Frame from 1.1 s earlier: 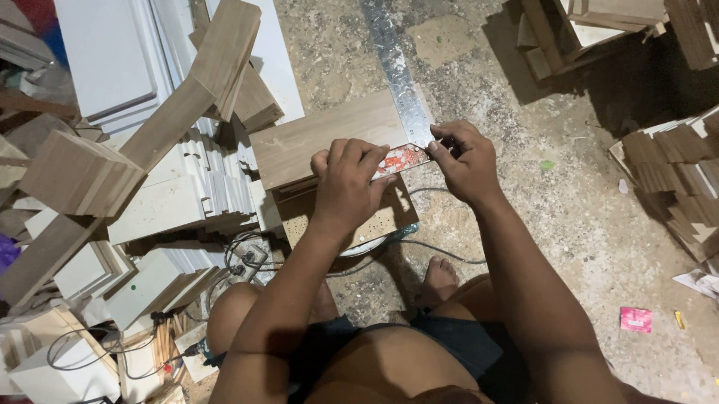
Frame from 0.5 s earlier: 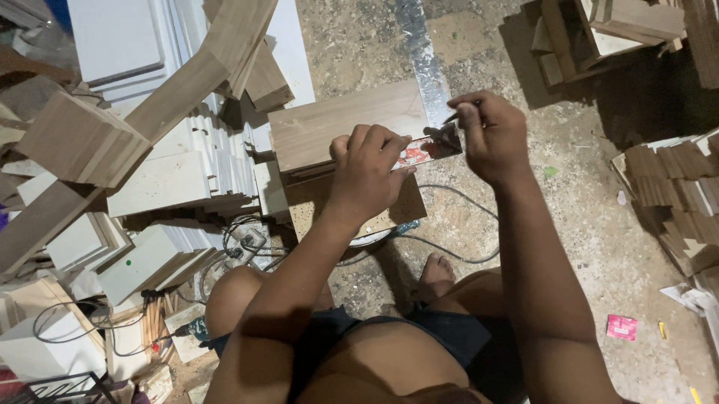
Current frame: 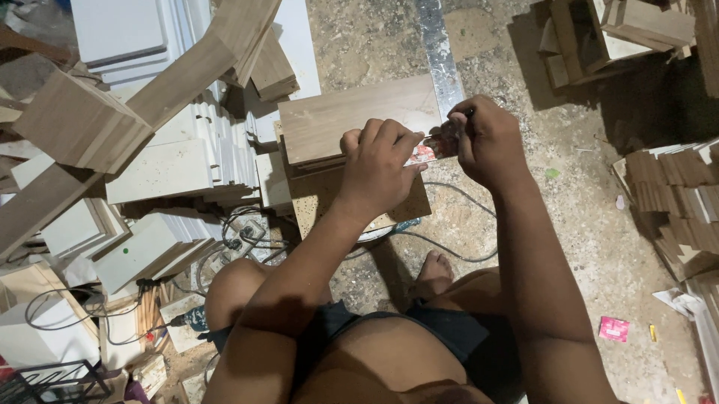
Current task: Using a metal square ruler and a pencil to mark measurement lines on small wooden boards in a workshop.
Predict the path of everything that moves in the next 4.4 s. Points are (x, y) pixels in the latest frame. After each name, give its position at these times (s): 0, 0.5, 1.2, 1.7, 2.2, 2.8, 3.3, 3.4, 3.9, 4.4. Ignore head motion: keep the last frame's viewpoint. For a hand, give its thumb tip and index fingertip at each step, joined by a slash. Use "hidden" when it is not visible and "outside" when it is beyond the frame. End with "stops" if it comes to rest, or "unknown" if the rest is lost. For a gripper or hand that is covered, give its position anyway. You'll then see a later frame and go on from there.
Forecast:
metal square ruler with red-and-white handle: (447, 90) (442, 75) (440, 66) (454, 98) (316, 119) (297, 134) (294, 130) stops
dark pencil: (458, 120) (448, 96) (443, 90) (562, 110) (396, 145) (379, 143) (376, 141) (373, 142) (371, 138) (345, 132)
left hand: (419, 167)/(419, 138) (420, 166)/(419, 138) (424, 167)/(419, 139) (431, 167)/(416, 138) (372, 191)/(353, 196) (319, 188)/(283, 153) (325, 189)/(293, 152) (324, 183)/(294, 151) stops
right hand: (454, 114)/(451, 116) (451, 98)/(442, 95) (450, 96)/(437, 84) (537, 138)/(548, 126) (372, 190)/(380, 158) (365, 178)/(364, 151) (361, 174)/(364, 153) (361, 174)/(362, 154) (350, 174)/(359, 146) (332, 134)/(325, 134)

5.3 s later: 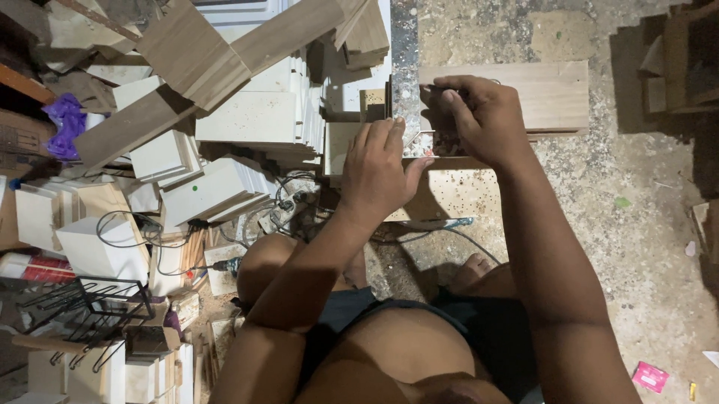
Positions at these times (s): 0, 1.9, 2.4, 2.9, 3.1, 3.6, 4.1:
metal square ruler with red-and-white handle: (406, 95) (244, 264) (152, 325) (226, 281) (229, 264) (313, 351) (313, 351)
left hand: (431, 158)/(401, 122) (213, 174)/(207, 161) (99, 329)/(116, 322) (196, 298)/(207, 296) (192, 267)/(186, 276) (350, 185)/(327, 138) (420, 147)/(400, 120)

